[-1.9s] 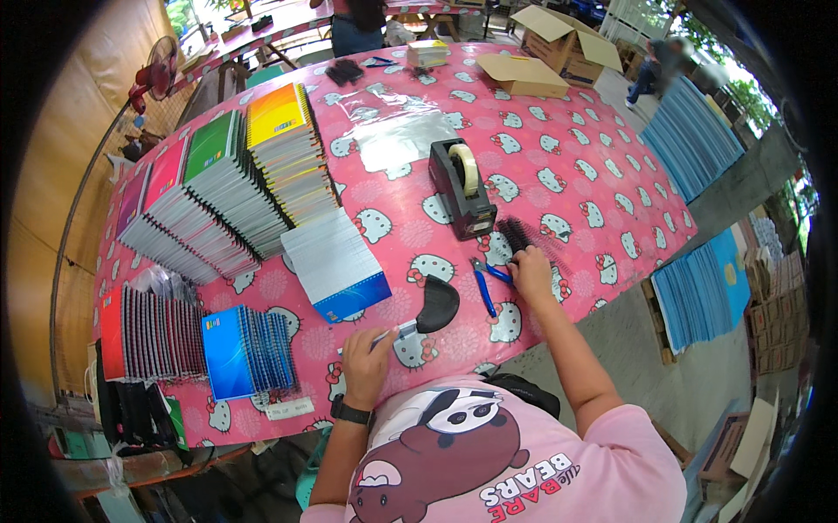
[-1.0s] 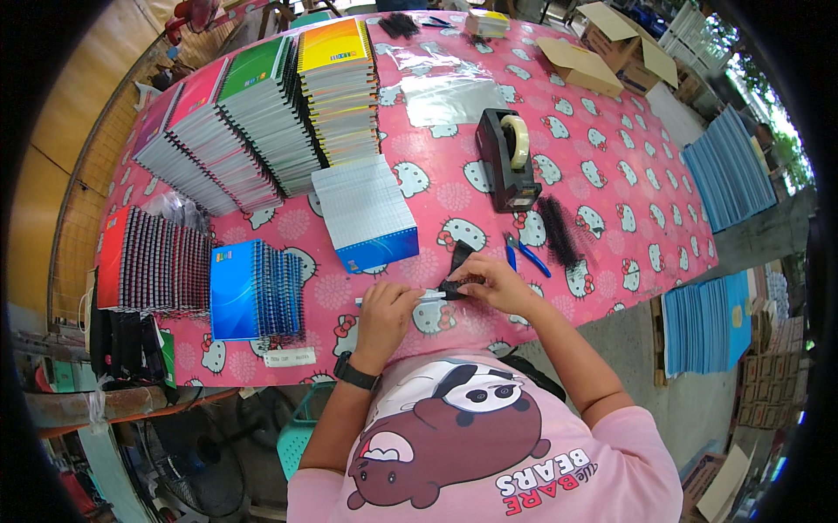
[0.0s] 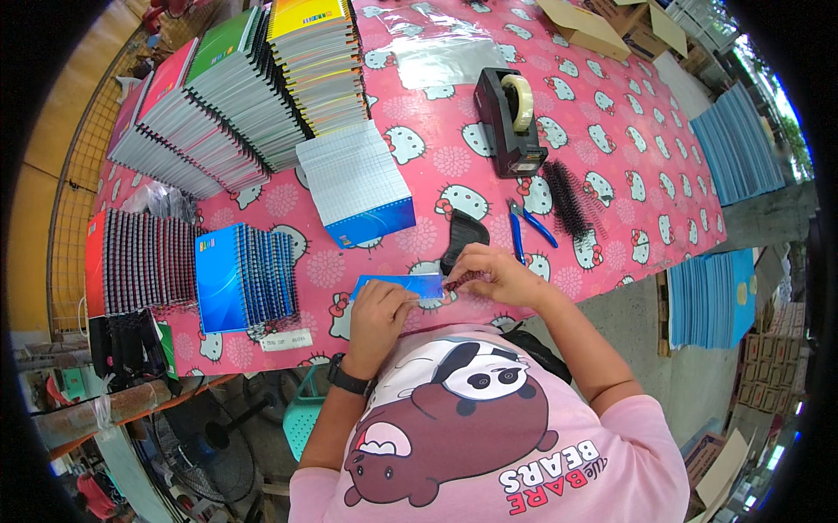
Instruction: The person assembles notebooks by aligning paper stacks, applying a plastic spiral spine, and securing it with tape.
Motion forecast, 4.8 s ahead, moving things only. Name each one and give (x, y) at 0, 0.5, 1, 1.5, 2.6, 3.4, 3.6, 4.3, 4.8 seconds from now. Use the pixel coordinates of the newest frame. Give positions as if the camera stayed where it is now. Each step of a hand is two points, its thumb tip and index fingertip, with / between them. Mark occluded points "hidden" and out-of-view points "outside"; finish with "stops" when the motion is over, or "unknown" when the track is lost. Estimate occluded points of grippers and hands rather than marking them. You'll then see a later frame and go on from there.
black rubber pad: (465, 238) (465, 238) (465, 238) (465, 238) (445, 282) (432, 255) (419, 271) (405, 263) (435, 246)
black spiral coil: (465, 280) (462, 260) (460, 261) (455, 275) (464, 293) (447, 289) (435, 294) (432, 288) (424, 275)
left hand: (412, 305)/(411, 298) (411, 281)/(414, 268) (412, 277)/(413, 265) (430, 285)/(425, 266) (415, 293)/(406, 281) (406, 288)/(380, 249) (382, 283)/(364, 259) (374, 277)/(369, 260) (376, 273)/(377, 260)
right hand: (466, 291)/(454, 281) (464, 270)/(455, 259) (461, 270)/(451, 262) (453, 278)/(438, 245) (463, 285)/(440, 272) (430, 273)/(424, 254) (424, 280)/(410, 258) (408, 268)/(400, 251) (444, 273)/(440, 238)

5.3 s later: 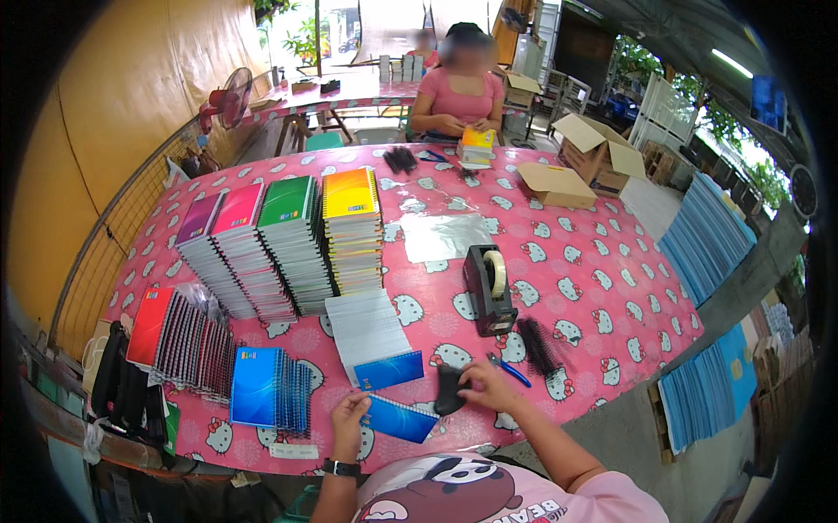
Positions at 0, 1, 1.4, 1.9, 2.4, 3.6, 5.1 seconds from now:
blue-covered notebook: (397, 418) (403, 407) (395, 405) (379, 412) (250, 392) (252, 386) (251, 382)
left hand: (368, 399)/(368, 392) (393, 397)/(389, 393) (389, 396)/(381, 392) (377, 395)/(367, 385) (225, 415)/(212, 409) (221, 408)/(221, 391) (392, 383)/(387, 361)
right hand: (460, 400)/(457, 384) (398, 399)/(399, 388) (395, 394)/(394, 388) (377, 401)/(373, 386) (385, 388)/(377, 368) (261, 352)/(261, 348) (444, 388)/(440, 365)

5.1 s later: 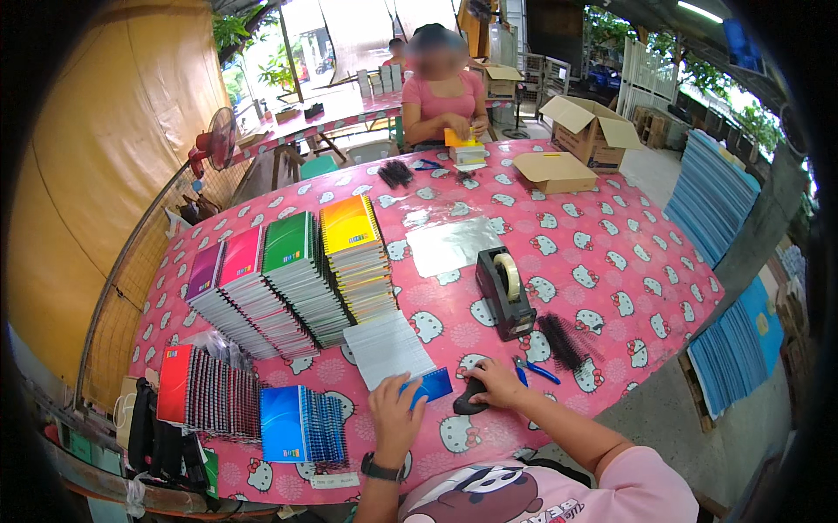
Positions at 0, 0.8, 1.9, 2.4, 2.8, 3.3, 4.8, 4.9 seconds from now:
black rubber pad: (471, 396) (488, 358) stops
blue-covered notebook: (423, 388) (433, 412) (423, 418) stops
left hand: (422, 402)/(414, 382) (435, 414)/(437, 406) (434, 421)/(433, 404) (437, 422)/(435, 413) (441, 419)/(440, 411) (437, 423)/(434, 415) (448, 426)/(444, 417) (449, 426)/(444, 417)
right hand: (475, 397)/(467, 375) (445, 418)/(441, 397) (438, 403)/(434, 398) (459, 407)/(454, 396) (575, 342)/(583, 325) (565, 347)/(572, 338) (472, 411)/(467, 408) (472, 411)/(467, 408)

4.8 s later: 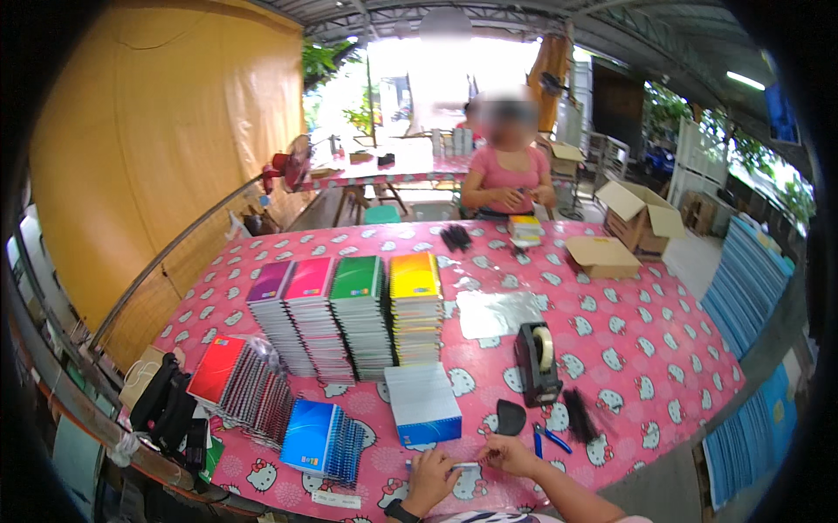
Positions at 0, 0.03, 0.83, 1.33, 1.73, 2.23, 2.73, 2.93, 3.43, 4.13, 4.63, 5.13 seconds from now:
black rubber pad: (509, 417) (509, 417) (509, 417) (509, 417) (509, 417) (509, 417) (509, 417) (509, 417) (509, 417) (509, 417) (509, 419) (492, 418)
black spiral coil: (490, 460) (489, 459) (486, 471) (482, 473) (485, 469) (484, 467) (480, 470) (483, 472) (494, 460) (484, 468) (497, 478) (495, 476)
left hand: (461, 473)/(458, 464) (462, 473)/(459, 465) (460, 471)/(458, 462) (468, 475)/(463, 465) (469, 474)/(465, 465) (466, 474)/(461, 465) (427, 468)/(417, 457) (435, 470)/(421, 456) (456, 468)/(458, 459) (464, 467)/(462, 458) (473, 475)/(469, 462) (472, 477)/(467, 465)
right hand: (486, 464)/(482, 460) (486, 464)/(482, 460) (479, 470)/(477, 463) (476, 476)/(477, 464) (476, 475)/(475, 464) (482, 460)/(481, 452) (467, 470)/(470, 467) (469, 471)/(469, 465) (491, 451)/(493, 448) (479, 469)/(470, 457) (498, 435)/(503, 403) (481, 438)/(493, 409)

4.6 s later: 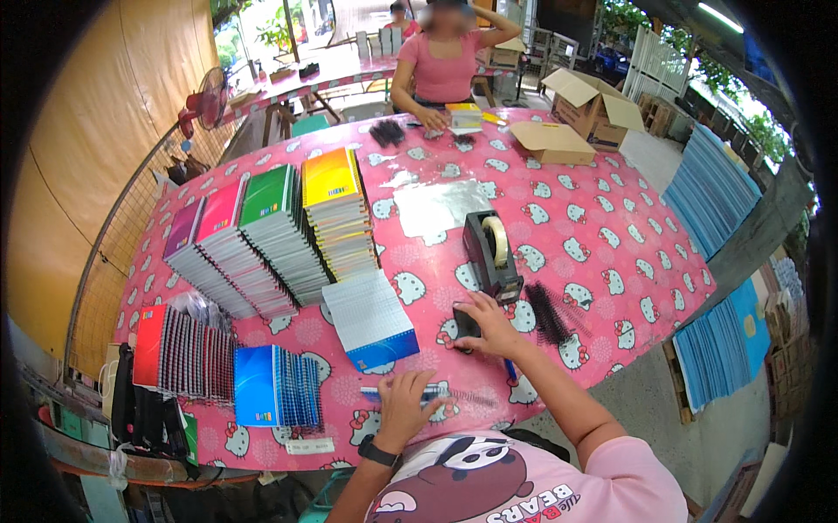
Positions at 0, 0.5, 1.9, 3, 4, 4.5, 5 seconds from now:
black rubber pad: (466, 327) (448, 326) (435, 375) (410, 383) (429, 361) hidden hidden
black spiral coil: (465, 396) (463, 394) (455, 402) (430, 399) (419, 390) hidden hidden
left hand: (439, 397)/(431, 382) (438, 399)/(430, 386) (423, 405)/(407, 381) (379, 395)/(371, 380) (384, 389)/(384, 379) stops
right hand: (458, 345)/(457, 308) (441, 349)/(448, 315) (435, 390)/(428, 381) (417, 380)/(408, 376) (434, 373)/(431, 347) (399, 389)/(392, 373) (399, 388)/(386, 366)

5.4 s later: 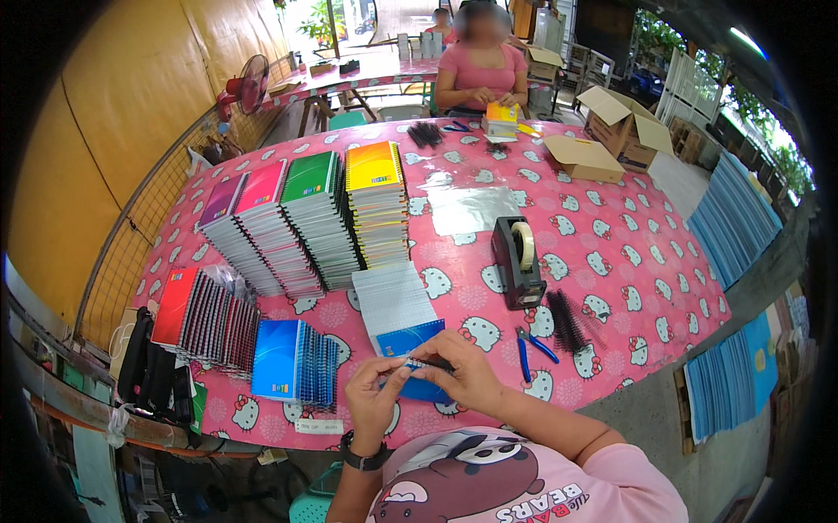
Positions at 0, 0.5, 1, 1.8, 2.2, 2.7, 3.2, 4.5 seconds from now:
black rubber pad: hidden hidden hidden (426, 373) (484, 322) (501, 323) stops
blue-covered notebook: (418, 383) (419, 382) (410, 389) (291, 363) (280, 348) (276, 355) stops
blue-covered notebook: (410, 339) (410, 339) (410, 339) (410, 339) (410, 339) (405, 335) (411, 365) (427, 376)
left hand: (405, 369)/(400, 360) (407, 375)/(402, 367) (414, 374)/(405, 369) (304, 315)/(298, 312) (313, 372)/(264, 343) (323, 361)/(278, 339) (410, 375)/(396, 356) (423, 382)/(429, 373)
right hand: (419, 370)/(413, 351) (411, 379)/(416, 364) (416, 375)/(412, 369) (431, 387)/(426, 357) (481, 331)/(485, 304) (428, 326)/(422, 314) (431, 355)/(429, 345) (575, 296)/(579, 284)

